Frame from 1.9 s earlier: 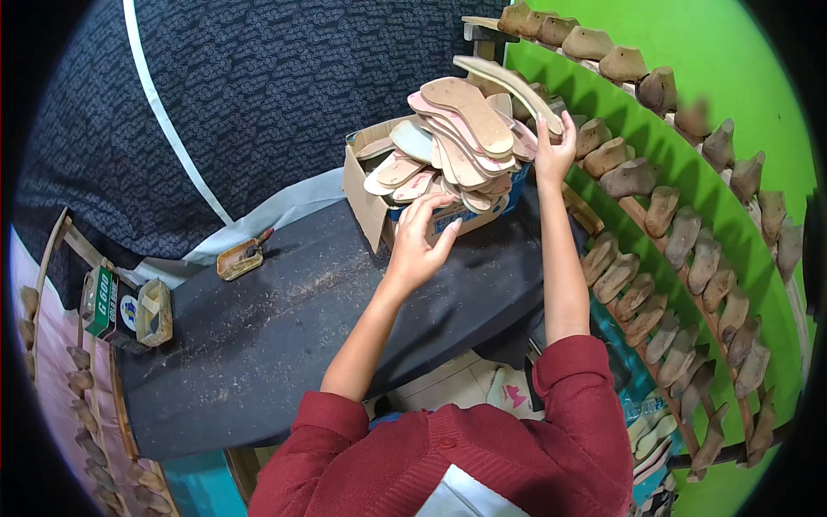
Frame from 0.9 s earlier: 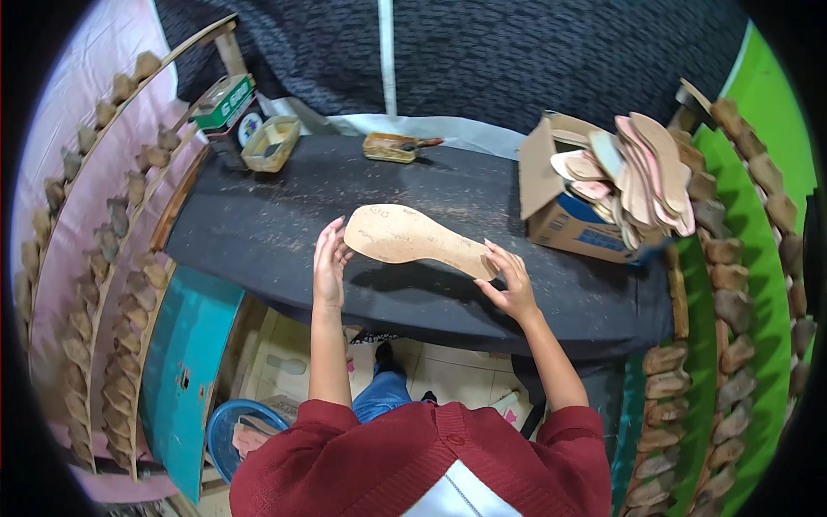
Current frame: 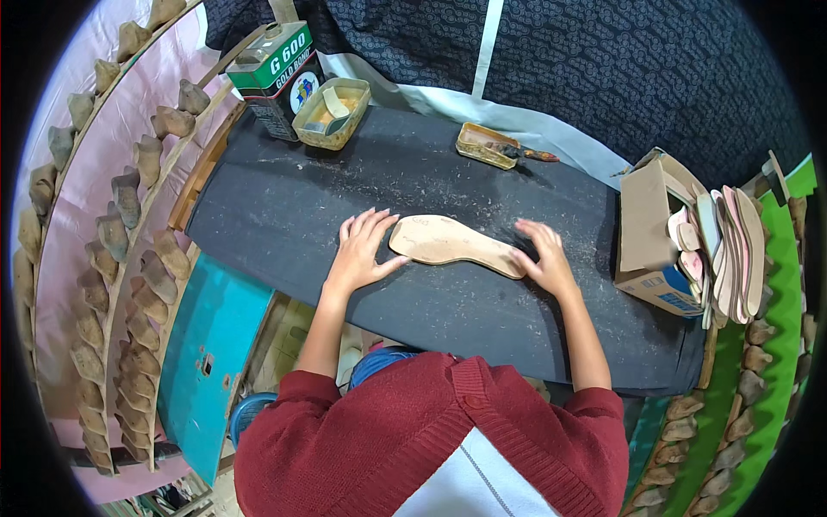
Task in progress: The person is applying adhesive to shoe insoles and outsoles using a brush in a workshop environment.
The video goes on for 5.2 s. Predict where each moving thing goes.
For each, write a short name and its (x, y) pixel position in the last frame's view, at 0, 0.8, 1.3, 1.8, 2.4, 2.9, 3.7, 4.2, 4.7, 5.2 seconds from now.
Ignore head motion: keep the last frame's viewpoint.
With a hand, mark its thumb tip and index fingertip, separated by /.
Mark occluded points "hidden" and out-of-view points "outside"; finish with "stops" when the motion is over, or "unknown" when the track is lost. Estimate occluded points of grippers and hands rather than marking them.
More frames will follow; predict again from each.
dark glue brush: (525, 153) (519, 152) (513, 129) (513, 137) (511, 187) (458, 218) (488, 221) (482, 221) (476, 221) (465, 220)
left hand: (404, 261)/(393, 217) (401, 254)/(401, 215) (404, 255)/(401, 227) (399, 245)/(402, 225) (403, 261)/(403, 221) (404, 264)/(403, 225) (407, 265)/(401, 226) (403, 258)/(400, 227) (400, 258)/(401, 226) unknown
right hand: (517, 254)/(522, 228) (542, 150)/(546, 155) (533, 129)/(532, 127) (530, 158)/(533, 146) (557, 203)/(547, 196) (500, 220)/(492, 216) (529, 217)/(523, 213) (524, 217)/(516, 214) (517, 221)/(509, 216) (508, 223)/(501, 217)

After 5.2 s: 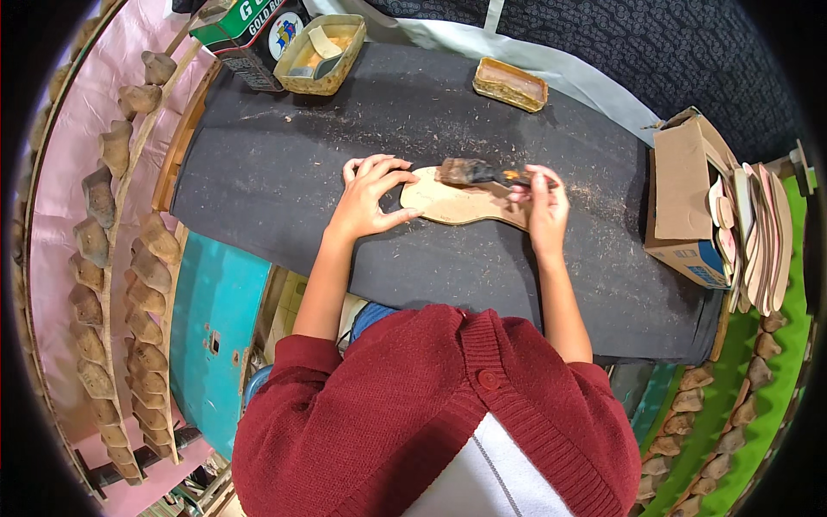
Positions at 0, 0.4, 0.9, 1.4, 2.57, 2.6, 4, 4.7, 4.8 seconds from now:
beige shoe insole: (473, 201) (473, 202) (472, 202) (476, 201) (493, 194) (494, 191) (524, 210) stops
dark glue brush: (492, 174) (515, 181) (522, 183) (522, 180) (577, 101) (578, 95) (551, 199) (551, 196) (565, 202)
right hand: (539, 177)/(530, 169) (554, 174)/(547, 169) (559, 173)/(552, 170) (553, 173)/(548, 170) (613, 107)/(605, 102) (610, 100)/(603, 94) (594, 203)/(585, 196) (596, 204)/(587, 195) (608, 206)/(600, 198)

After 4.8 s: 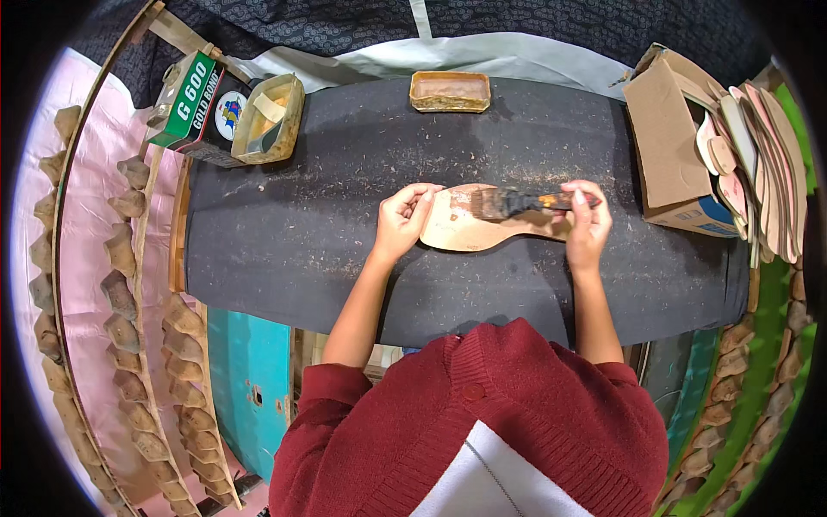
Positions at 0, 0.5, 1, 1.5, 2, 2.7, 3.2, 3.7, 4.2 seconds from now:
dark glue brush: (531, 202) (529, 203) (516, 207) (553, 210) (533, 218) (543, 218) (512, 230) (502, 242) (532, 229)
left hand: (431, 193)/(438, 189) (425, 195)/(433, 191) (423, 192)/(431, 190) (424, 191)/(432, 189) (425, 191)/(433, 189) (423, 191)/(429, 187) (421, 191)/(430, 188) (420, 190)/(428, 188) (414, 188)/(423, 186)
right hand: (580, 193)/(569, 186) (576, 190)/(568, 185) (561, 198)/(557, 191) (587, 197)/(586, 192) (563, 206)/(562, 203) (574, 205)/(572, 204) (544, 217)/(544, 213) (534, 233)/(535, 226) (567, 221)/(565, 217)

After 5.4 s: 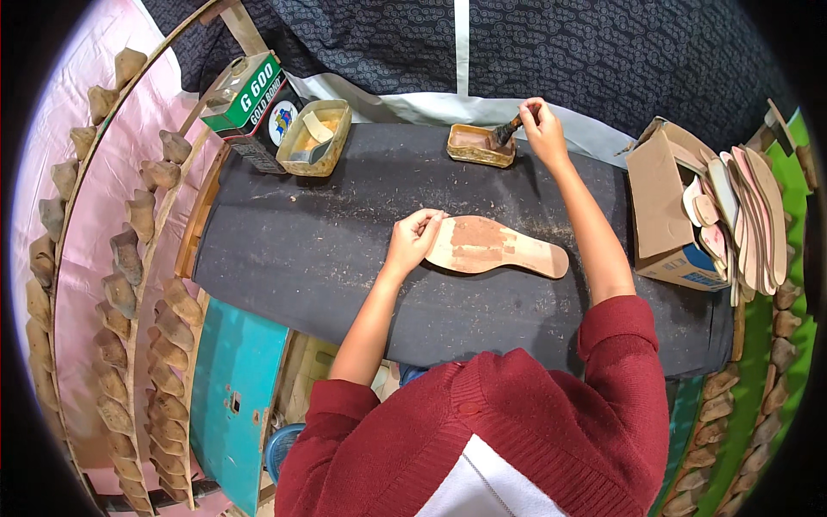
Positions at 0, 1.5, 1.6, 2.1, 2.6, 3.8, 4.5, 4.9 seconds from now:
dark glue brush: (513, 125) (523, 118) (522, 129) (542, 136) (538, 184) (516, 259) (527, 256) (522, 257)
right hand: (523, 107)/(524, 109) (540, 116)/(539, 108) (540, 125)/(538, 115) (569, 136)/(567, 128) (580, 185)/(568, 188) (557, 256)/(553, 248) (570, 249)/(565, 245) (569, 252)/(562, 247)

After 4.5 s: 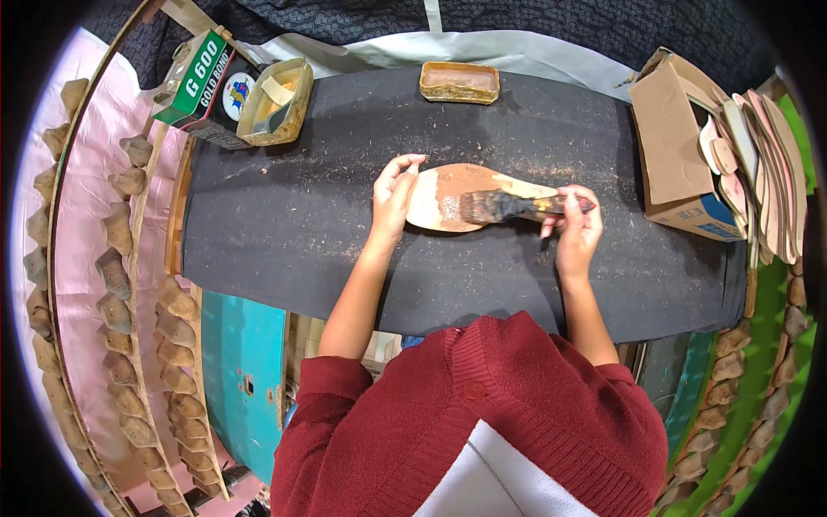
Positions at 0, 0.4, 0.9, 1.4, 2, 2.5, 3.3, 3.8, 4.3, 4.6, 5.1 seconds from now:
dark glue brush: (523, 206) (518, 207) (553, 210) (542, 216) (538, 225) (519, 231) (544, 201) (583, 205) (583, 199) (552, 184) (575, 172)
right hand: (574, 196)/(567, 191) (572, 201)/(564, 194) (597, 200)/(591, 198) (585, 205)/(579, 200) (582, 214)/(575, 209) (567, 215)/(560, 213) (592, 192)/(586, 189) (626, 193)/(619, 193) (621, 189)/(617, 188) (596, 184)/(590, 177) (618, 169)/(611, 165)

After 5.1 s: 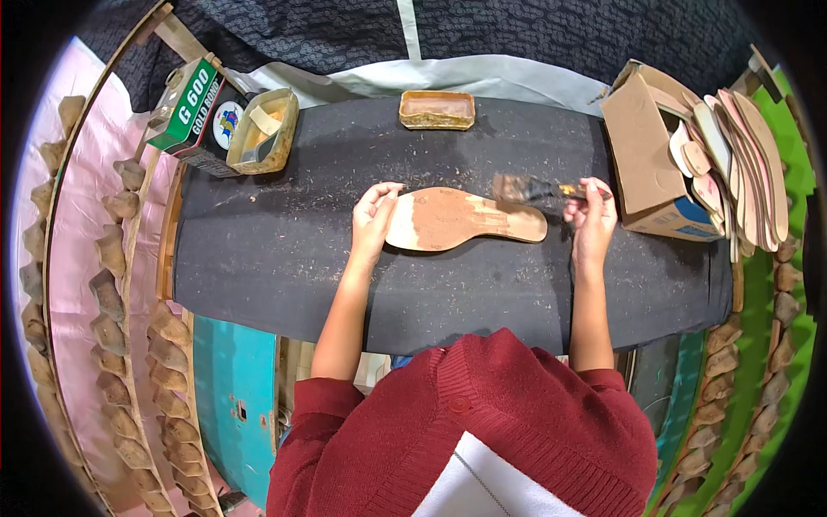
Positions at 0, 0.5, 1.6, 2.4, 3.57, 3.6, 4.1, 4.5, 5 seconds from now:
dark glue brush: (549, 190) (467, 97) (509, 107) (531, 198) (535, 208) (532, 208) (565, 213) (536, 213) (526, 211)
right hand: (591, 183)/(584, 180) (491, 104)/(486, 92) (545, 106)/(533, 112) (580, 193)/(564, 193) (587, 204)/(576, 200) (581, 204)/(570, 199) (605, 203)/(597, 201) (581, 203)/(572, 200) (575, 205)/(566, 199)

